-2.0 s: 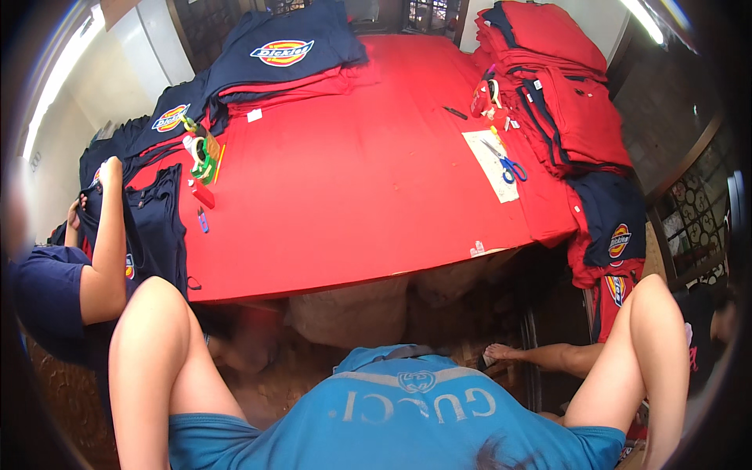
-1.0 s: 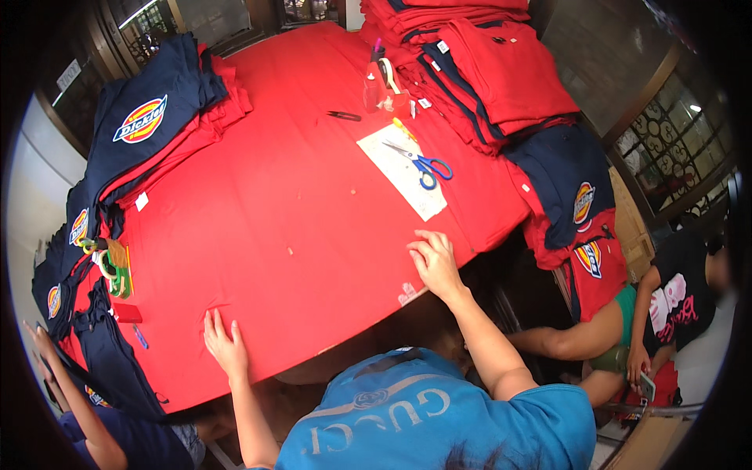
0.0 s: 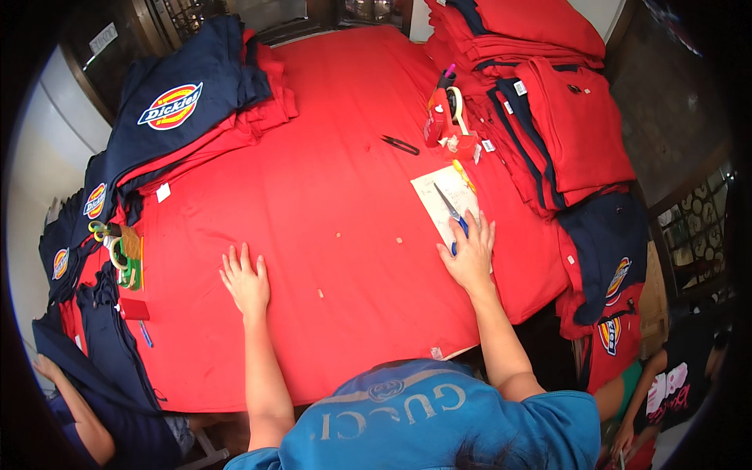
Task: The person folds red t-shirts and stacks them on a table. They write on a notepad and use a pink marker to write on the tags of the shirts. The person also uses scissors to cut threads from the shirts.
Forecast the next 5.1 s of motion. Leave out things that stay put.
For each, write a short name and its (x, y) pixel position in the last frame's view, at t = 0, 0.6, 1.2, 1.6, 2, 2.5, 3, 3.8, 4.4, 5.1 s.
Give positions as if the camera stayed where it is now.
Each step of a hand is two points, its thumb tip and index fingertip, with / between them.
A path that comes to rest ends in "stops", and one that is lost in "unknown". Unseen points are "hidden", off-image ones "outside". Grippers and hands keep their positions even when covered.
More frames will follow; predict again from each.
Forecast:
right hand: (443, 243)/(451, 219) (437, 213)/(430, 198) (469, 203)/(465, 197) (435, 227)/(435, 219) (391, 260)/(390, 252) (419, 325)/(418, 321) (417, 354)/(416, 348) (310, 333)/(301, 334) (303, 324)/(320, 334) (312, 323)/(328, 331)

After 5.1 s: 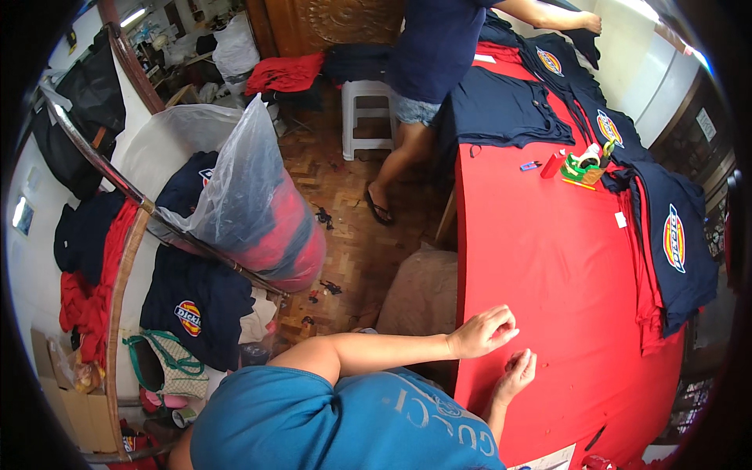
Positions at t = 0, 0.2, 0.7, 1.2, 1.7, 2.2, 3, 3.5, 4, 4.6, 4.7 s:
stack of red sleeveless shirts: (284, 73) (284, 73) (284, 73) (284, 73) (284, 73) (284, 73) (284, 73) (284, 73) (281, 74) (271, 54) (270, 54)
left hand: (513, 332)/(508, 328) (509, 334)/(504, 329) (488, 335)/(489, 332) (362, 224)/(365, 215) (334, 164)/(327, 152) (342, 138)/(340, 136) (276, 115)/(270, 120) (272, 78)/(265, 71) (274, 94)/(274, 84) (264, 69)/(278, 56) (265, 68)/(278, 55)
right hand: (528, 352)/(516, 362) (537, 361)/(523, 369) (520, 335)/(515, 346) (421, 180)/(426, 163) (344, 109)/(339, 99) (341, 106)/(334, 100) (333, 83)/(332, 86) (318, 72)/(319, 75) (313, 67)/(324, 63) (282, 63)/(280, 58) (282, 63)/(280, 58)

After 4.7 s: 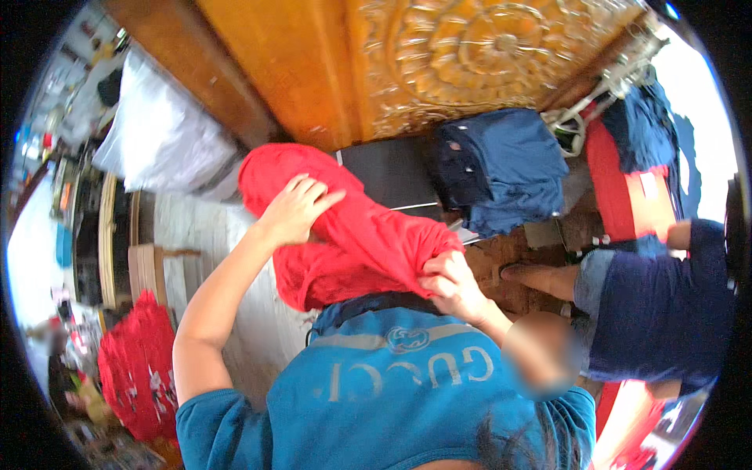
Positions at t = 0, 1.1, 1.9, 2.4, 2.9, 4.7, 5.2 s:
stack of red sleeveless shirts: (347, 235) (548, 372) outside outside outside (629, 453) (630, 453)
left hand: (314, 231)/(341, 190) (523, 421)/(544, 394) outside outside (603, 459)/(606, 455) (628, 442)/(629, 439) (625, 448)/(628, 445)
right hand: (425, 292)/(418, 285) (513, 377)/(519, 363) outside outside (613, 467)/(615, 467) (611, 452)/(614, 448) (625, 446)/(626, 443)

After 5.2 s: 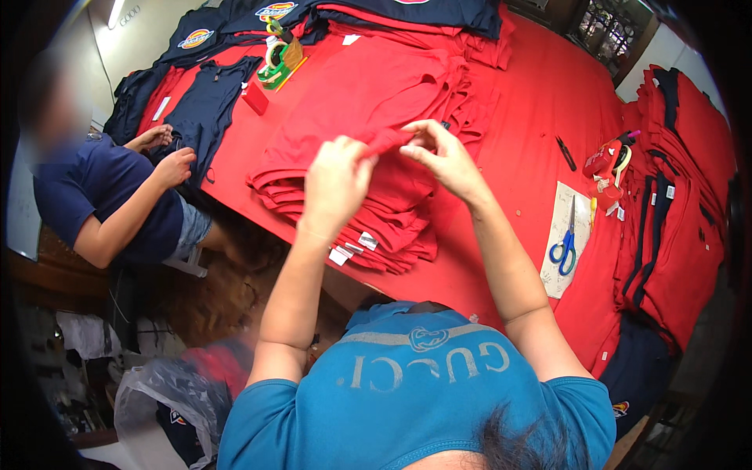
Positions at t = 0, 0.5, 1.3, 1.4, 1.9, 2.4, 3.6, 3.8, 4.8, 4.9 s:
left hand: (369, 161)/(362, 152) (363, 136)/(362, 115) (389, 182)/(382, 176) (392, 183)/(382, 173) (390, 184)/(385, 172) (382, 181)/(376, 169) (301, 102)/(300, 101) (362, 171)/(350, 146) (376, 136)/(350, 99) (382, 139)/(348, 103)
right hand: (404, 155)/(408, 150) (414, 166)/(412, 153) (412, 161)/(421, 156) (411, 184)/(418, 176) (407, 158)/(414, 161) (411, 174)/(419, 167) (417, 229)/(424, 218) (422, 224)/(439, 214) (403, 106)/(403, 99) (391, 94)/(379, 78)

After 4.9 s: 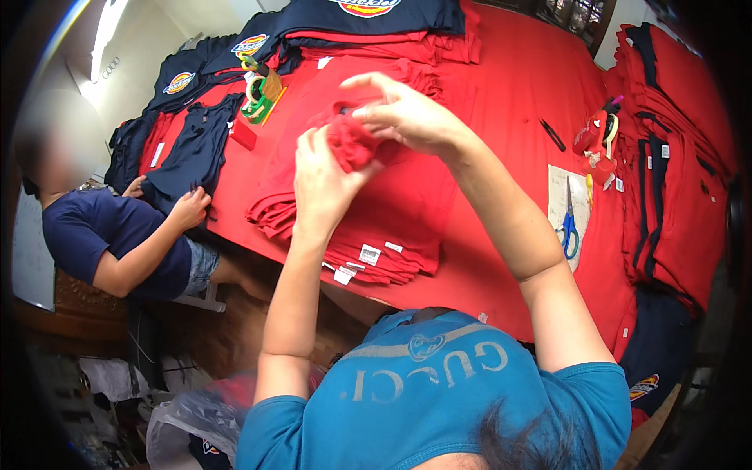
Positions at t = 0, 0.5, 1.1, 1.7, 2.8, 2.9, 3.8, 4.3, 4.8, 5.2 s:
pen: hidden hidden hidden hidden hidden hidden hidden (562, 220) (562, 230) (562, 267)
left hand: (361, 158)/(323, 129) (278, 135)/(279, 135) (288, 51)/(266, 61) (310, 108)/(290, 84) (399, 246)/(414, 216) (401, 247)/(414, 219) (402, 249)/(401, 213) (407, 239)/(403, 212) (412, 238)/(413, 221) (414, 242)/(414, 222)
right hand: (358, 115)/(346, 101) (400, 160)/(414, 158) (384, 153)/(383, 133) (358, 120)/(346, 112) (501, 163)/(498, 167) (532, 173)/(528, 177) (613, 183)/(614, 182) (557, 224)/(563, 210) (556, 219)/(565, 206) (569, 249)/(575, 241)

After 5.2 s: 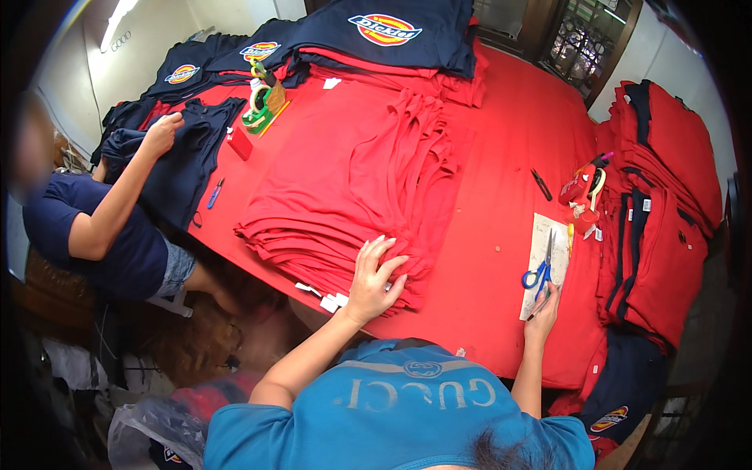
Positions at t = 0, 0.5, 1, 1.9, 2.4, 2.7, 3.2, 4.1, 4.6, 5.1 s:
pen: (538, 308) (540, 312) (557, 319) (569, 320) (557, 318) (587, 326) (586, 330) (546, 322) (516, 338) (507, 342)
cream notepad: hidden hidden hidden hidden hidden hidden hidden (524, 307) (517, 310) (484, 299)
flat red garment: (578, 329) (578, 329) (578, 329) (577, 341) (570, 347) (564, 343) (564, 338) (572, 337) stops
left hand: (401, 277)/(404, 258) (404, 279)/(405, 260) (405, 279)/(407, 260) (399, 277)/(402, 260) (420, 284)/(427, 267) (508, 338)/(516, 334) (553, 328)/(553, 323) (498, 306)/(514, 280) (479, 345)/(495, 309) (437, 317)/(452, 292)
right hand: (546, 292)/(552, 284) (547, 308)/(554, 296) (564, 313)/(569, 305) (573, 316)/(572, 310) (570, 309)/(575, 303) (580, 307)/(585, 308) (581, 306)/(586, 308) (539, 308)/(554, 302) (510, 328)/(533, 317) (505, 321)/(513, 308)

